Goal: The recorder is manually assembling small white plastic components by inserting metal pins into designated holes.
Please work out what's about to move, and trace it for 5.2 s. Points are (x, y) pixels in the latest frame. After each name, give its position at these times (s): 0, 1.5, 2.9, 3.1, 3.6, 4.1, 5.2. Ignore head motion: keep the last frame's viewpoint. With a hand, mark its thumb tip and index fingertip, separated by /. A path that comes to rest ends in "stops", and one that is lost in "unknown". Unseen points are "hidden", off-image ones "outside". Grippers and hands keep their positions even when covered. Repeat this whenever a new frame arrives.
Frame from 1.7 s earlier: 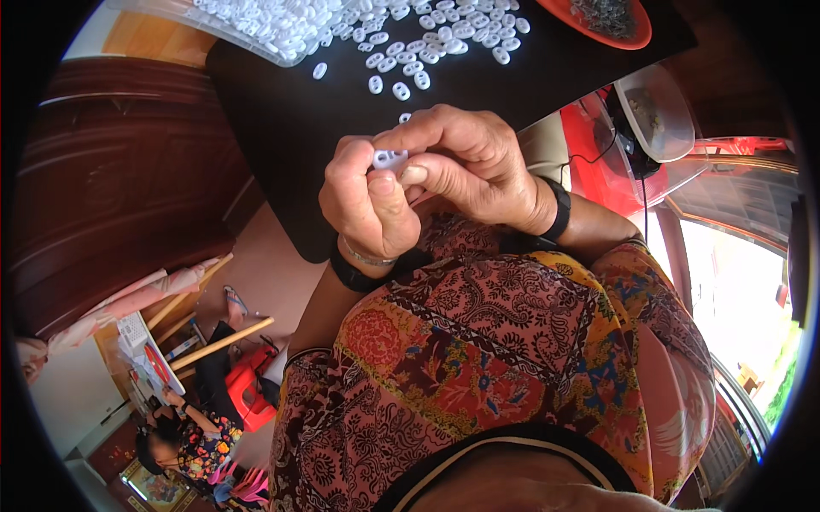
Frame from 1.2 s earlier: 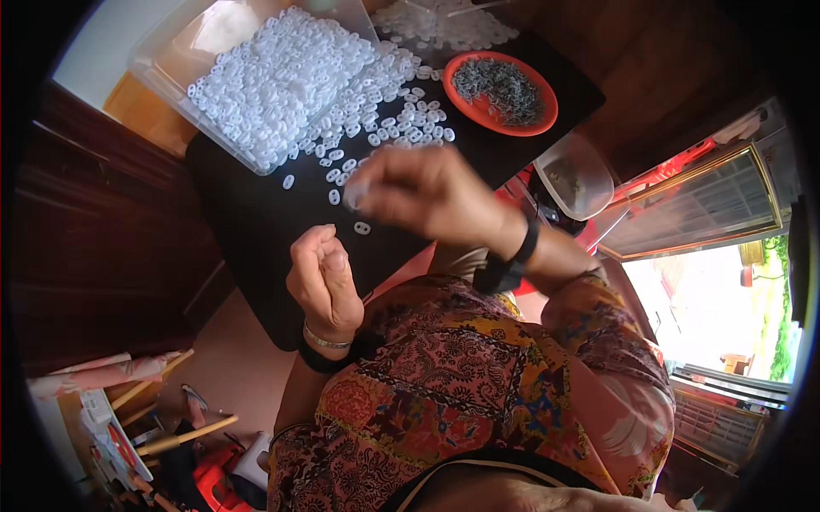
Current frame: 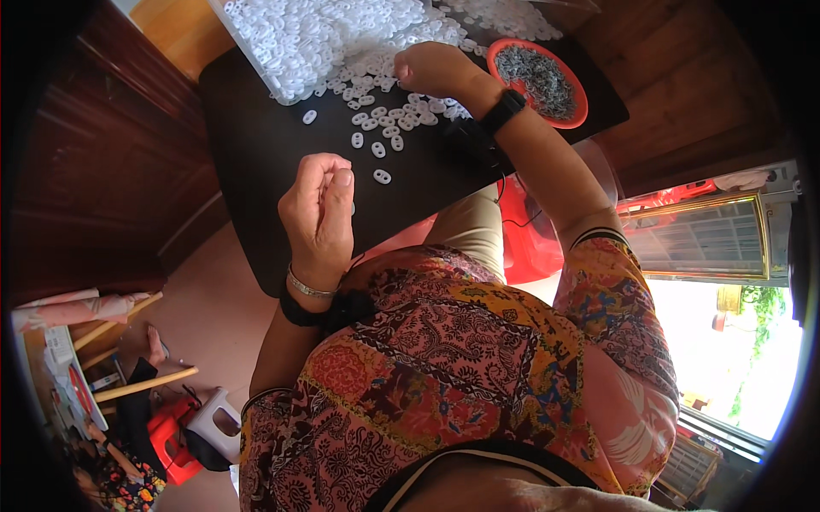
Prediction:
left hand: (345, 169)/(348, 172) (367, 155)/(368, 170) (360, 158)/(364, 168) (361, 158)/(365, 168) (361, 158)/(364, 169) (377, 153)/(381, 164) (369, 152)/(372, 166)
right hand: (409, 77)/(405, 75) (532, 55)/(526, 44) (520, 92)/(514, 88) (523, 92)/(519, 88) (524, 71)/(525, 67) (415, 103)/(412, 109) (371, 141)/(387, 151)

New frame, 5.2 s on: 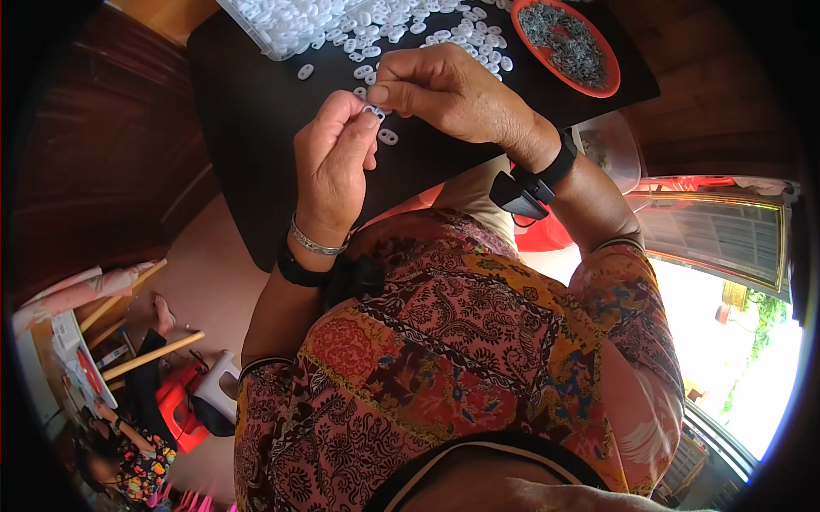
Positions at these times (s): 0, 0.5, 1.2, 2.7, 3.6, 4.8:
small white plastic insert: (373, 113) (374, 117) (321, 97) (324, 101) (332, 101) (350, 107)
small metal spring pin: hidden hidden (322, 85) (326, 89) (332, 89) (352, 99)
white oval two-hole plastic shell: hidden hidden (386, 105) (352, 101) (348, 92) (355, 89)
left hand: (370, 112)/(374, 126) (372, 113)/(371, 127) (316, 98)/(329, 105) (312, 102)/(331, 105) (318, 103)/(337, 107) (343, 105)/(351, 118)
right hand: (372, 99)/(392, 110) (372, 107)/(393, 108) (390, 98)/(395, 84) (369, 99)/(361, 93) (364, 86)/(352, 77) (370, 88)/(363, 78)

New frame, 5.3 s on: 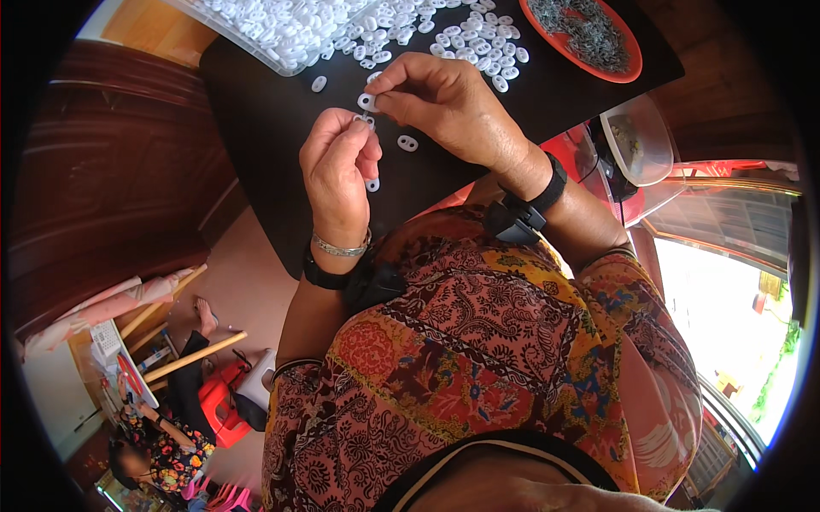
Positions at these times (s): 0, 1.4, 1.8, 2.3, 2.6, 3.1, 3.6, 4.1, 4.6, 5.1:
small white plastic insert: (364, 120) (369, 120) (372, 120) (369, 123) (379, 127) (398, 146) (396, 158) (389, 171) (396, 175) hidden
white oval two-hole plastic shell: (368, 101) (372, 106) (370, 108) (370, 112) (379, 116) (399, 131) (394, 143) (388, 158) (399, 166) (397, 164)
left hand: (358, 118)/(367, 132) (367, 119)/(373, 133) (367, 121)/(373, 135) (361, 117)/(373, 131) (370, 121)/(382, 137) (400, 153)/(385, 124) (394, 166)/(383, 130) (387, 189)/(372, 140) (398, 186)/(383, 146) (392, 179)/(381, 150)
right hand: (382, 104)/(373, 95) (388, 106)/(377, 101) (386, 108)/(376, 102) (378, 132)/(371, 105) (386, 139)/(378, 111) (420, 150)/(399, 124) (413, 168)/(387, 141) (409, 188)/(384, 150) (416, 193)/(395, 159) (415, 178)/(394, 157)

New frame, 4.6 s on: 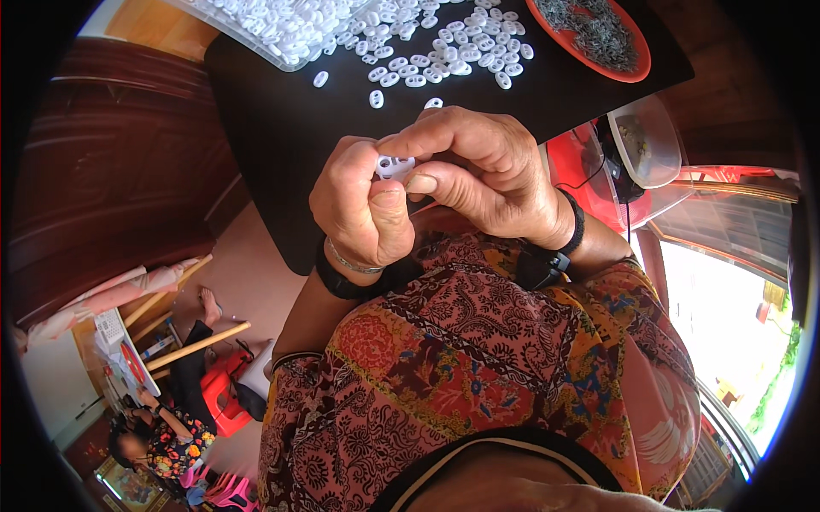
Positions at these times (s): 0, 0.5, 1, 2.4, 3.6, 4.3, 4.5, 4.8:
white oval two-hole plastic shell: (395, 164) (394, 161) (392, 133) hidden hidden hidden hidden hidden
small white plastic insert: hidden hidden hidden hidden (430, 23) (377, 52) (384, 59) (395, 71)
left hand: (393, 185)/(379, 143) (387, 176)/(379, 147) (382, 146)/(384, 127) (321, 51)/(342, 58) (330, 51)/(347, 60) (369, 55)/(382, 63) (376, 63)/(391, 72) (381, 64)/(397, 76)
right hand: (410, 192)/(390, 157) (411, 176)/(390, 155) (410, 143)/(390, 129) (437, 3)/outside (439, 25)/(428, 22) (390, 49)/(385, 43) (387, 62)/(382, 52) (410, 65)/(400, 56)

